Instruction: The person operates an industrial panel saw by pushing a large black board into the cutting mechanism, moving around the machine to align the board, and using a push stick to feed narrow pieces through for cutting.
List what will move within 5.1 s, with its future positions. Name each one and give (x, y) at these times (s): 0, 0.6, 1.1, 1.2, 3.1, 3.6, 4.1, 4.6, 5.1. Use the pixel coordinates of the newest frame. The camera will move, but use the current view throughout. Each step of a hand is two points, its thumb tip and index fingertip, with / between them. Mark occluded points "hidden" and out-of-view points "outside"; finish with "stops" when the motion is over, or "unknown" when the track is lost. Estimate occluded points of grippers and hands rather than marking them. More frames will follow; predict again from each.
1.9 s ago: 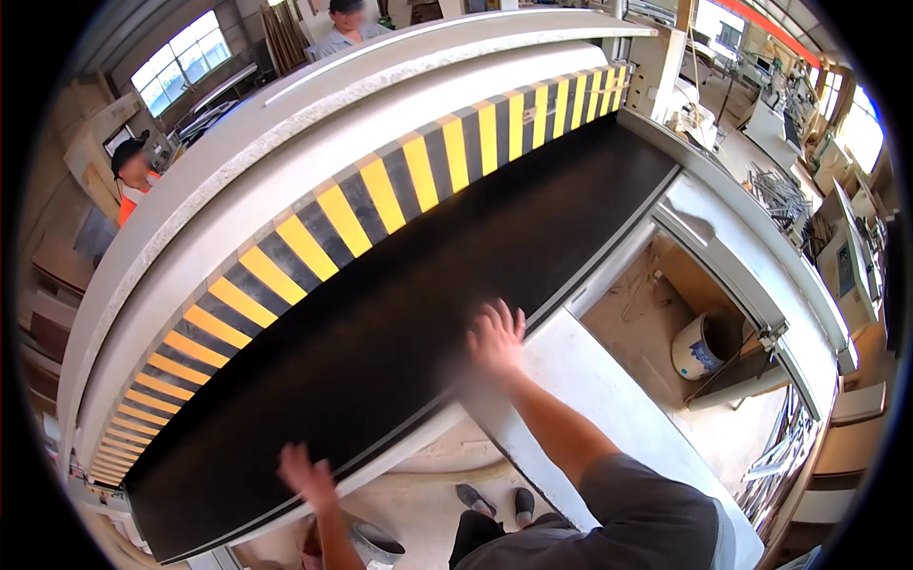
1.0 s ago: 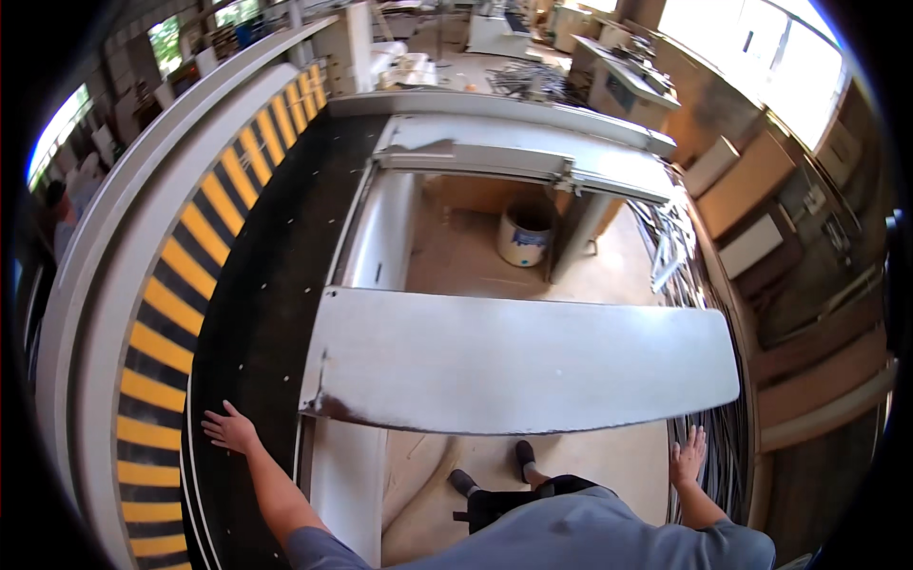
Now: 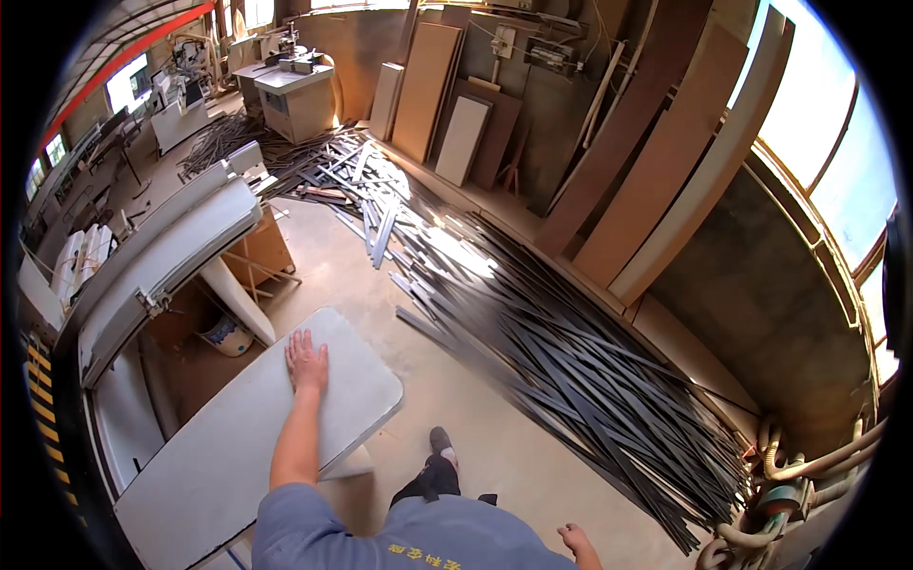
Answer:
black panel with pale edge: hidden hidden hidden hidden (100, 503) (94, 484) (70, 426) (67, 419) (66, 417)
left hand: (323, 347)/(305, 331) (320, 329)/(300, 319) (285, 350)/(263, 356) (282, 357)/(260, 364) unknown
right hand: (559, 526)/(569, 521) (552, 366)/(561, 371) (361, 231)/(358, 229) (327, 227)/(321, 223) (121, 336)/(114, 323) unknown

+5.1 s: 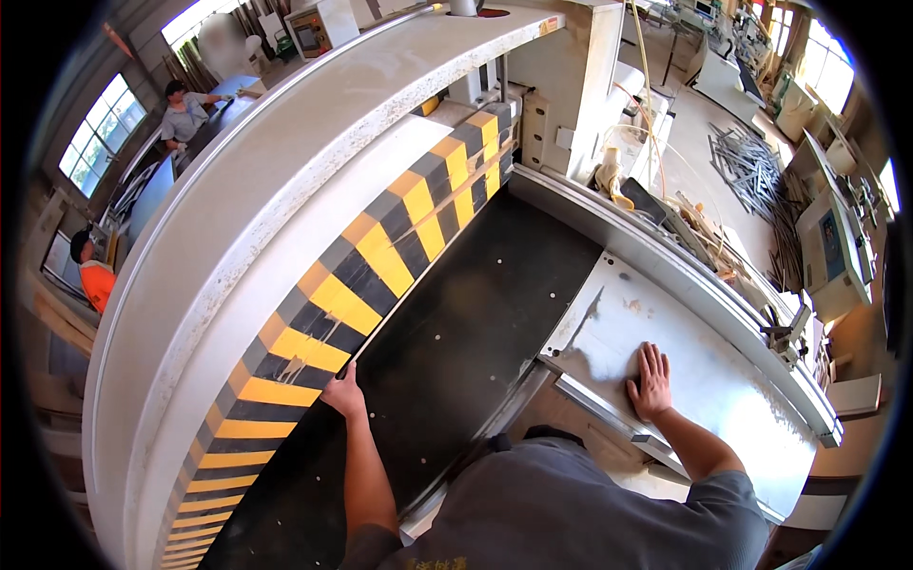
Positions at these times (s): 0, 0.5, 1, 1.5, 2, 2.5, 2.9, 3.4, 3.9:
left hand: (352, 360)/(336, 364) (343, 356)/(337, 371) (344, 354)/(333, 368) (344, 357)/(334, 379) (342, 356)/(331, 378) (325, 369)/(318, 373) (336, 381)/(335, 378) (404, 406)/(399, 411) (379, 453)/(375, 453)

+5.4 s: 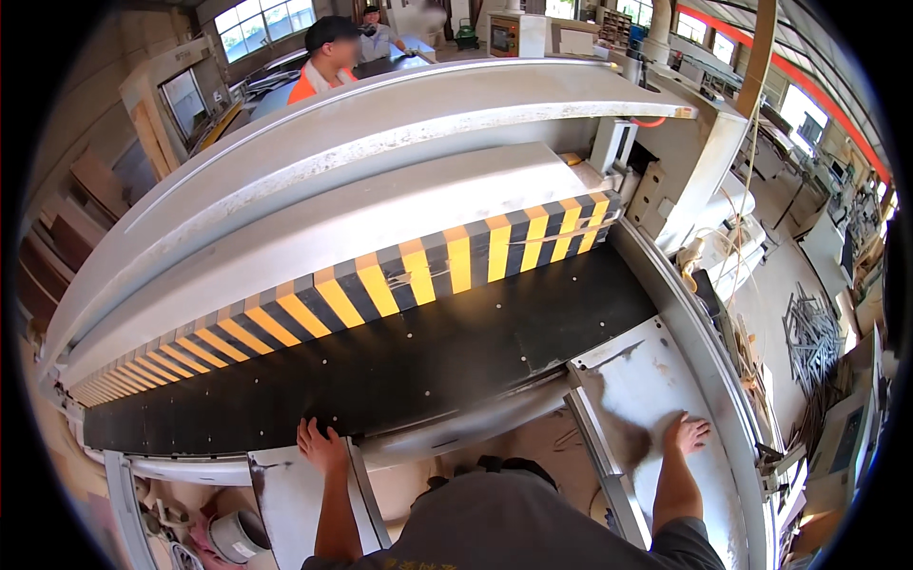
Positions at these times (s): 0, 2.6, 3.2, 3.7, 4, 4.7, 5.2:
left hand: (329, 430)/(313, 419) (324, 427)/(306, 418) (324, 427)/(307, 418) (324, 425)/(306, 418) (325, 424)/(305, 417) (325, 425)/(304, 417) (356, 409)/(338, 396)

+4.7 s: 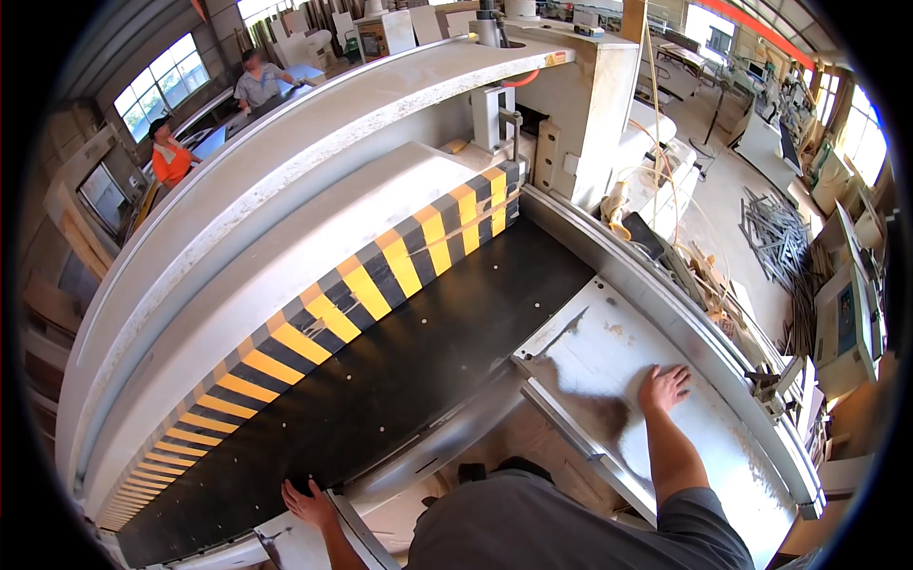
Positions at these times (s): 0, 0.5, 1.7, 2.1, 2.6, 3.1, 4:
narrow black offcut strip: hidden hidden (431, 283) (453, 322) (517, 400) (807, 196) hidden
left hand: (309, 482)/(288, 481) (330, 459)/(309, 452) (389, 344)/(365, 327) (428, 413)/(407, 398) (462, 521)/(455, 503) (411, 498)/(402, 480) (338, 487)/(317, 481)
right hand: (658, 368)/(685, 365) (657, 369)/(683, 366) (653, 370)/(678, 366) (650, 369)/(676, 362) (506, 456)/(494, 450) (844, 247)/(833, 244) (648, 361)/(671, 350)

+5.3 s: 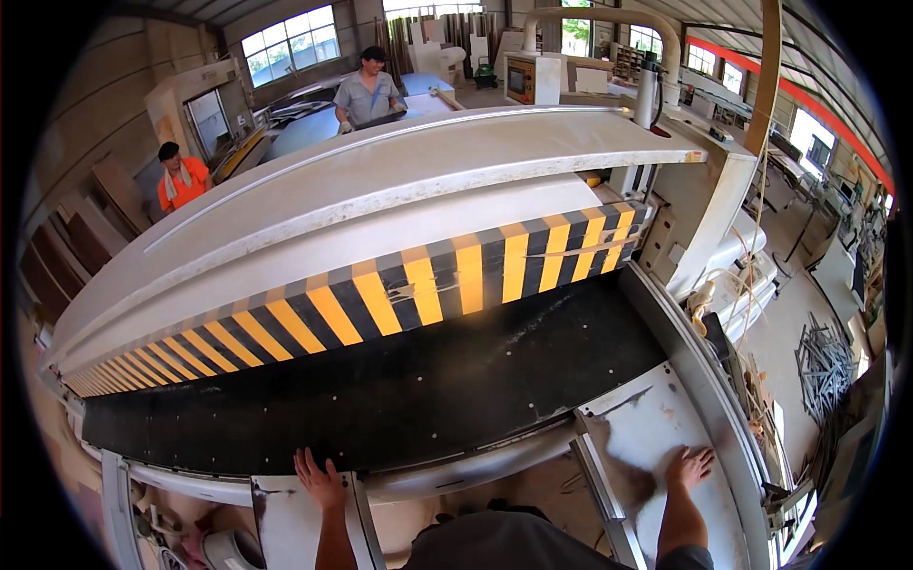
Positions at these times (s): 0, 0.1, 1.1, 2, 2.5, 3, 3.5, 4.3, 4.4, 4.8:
black panel with pale edge: hidden hidden (115, 403) (205, 431) (309, 443) (394, 403) (512, 327) (540, 305) (540, 303) (529, 306)
left hand: (328, 461)/(307, 448) (327, 461)/(306, 448) (331, 460)/(308, 448) (239, 445)/(221, 442) (247, 459)/(228, 455) (256, 437)/(250, 442) (397, 359)/(382, 371) (432, 344)/(408, 335) stops

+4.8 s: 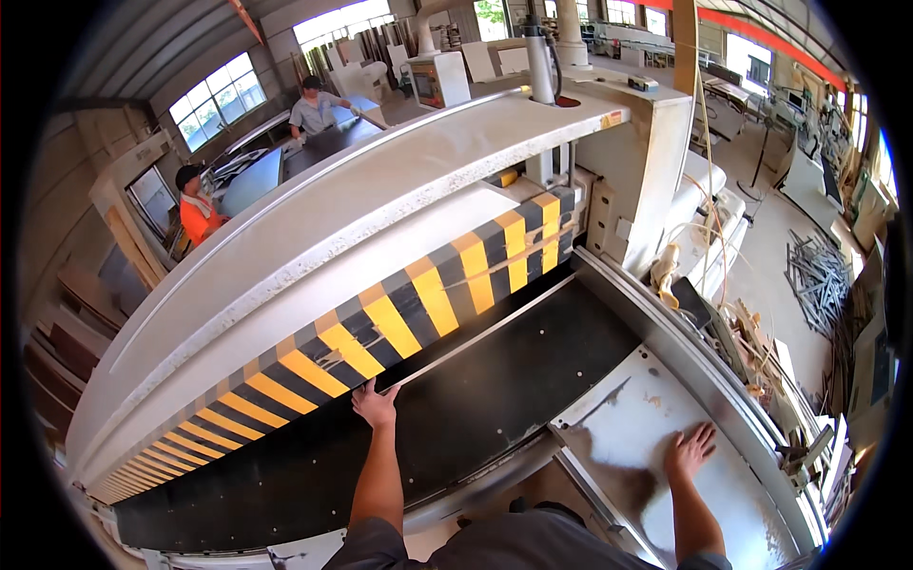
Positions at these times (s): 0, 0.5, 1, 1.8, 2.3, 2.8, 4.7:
left hand: (397, 386)/(373, 377) (390, 373)/(363, 370) (389, 365)/(364, 362) (381, 364)/(366, 373) (375, 381)/(361, 377) (414, 453)/(410, 453) unknown

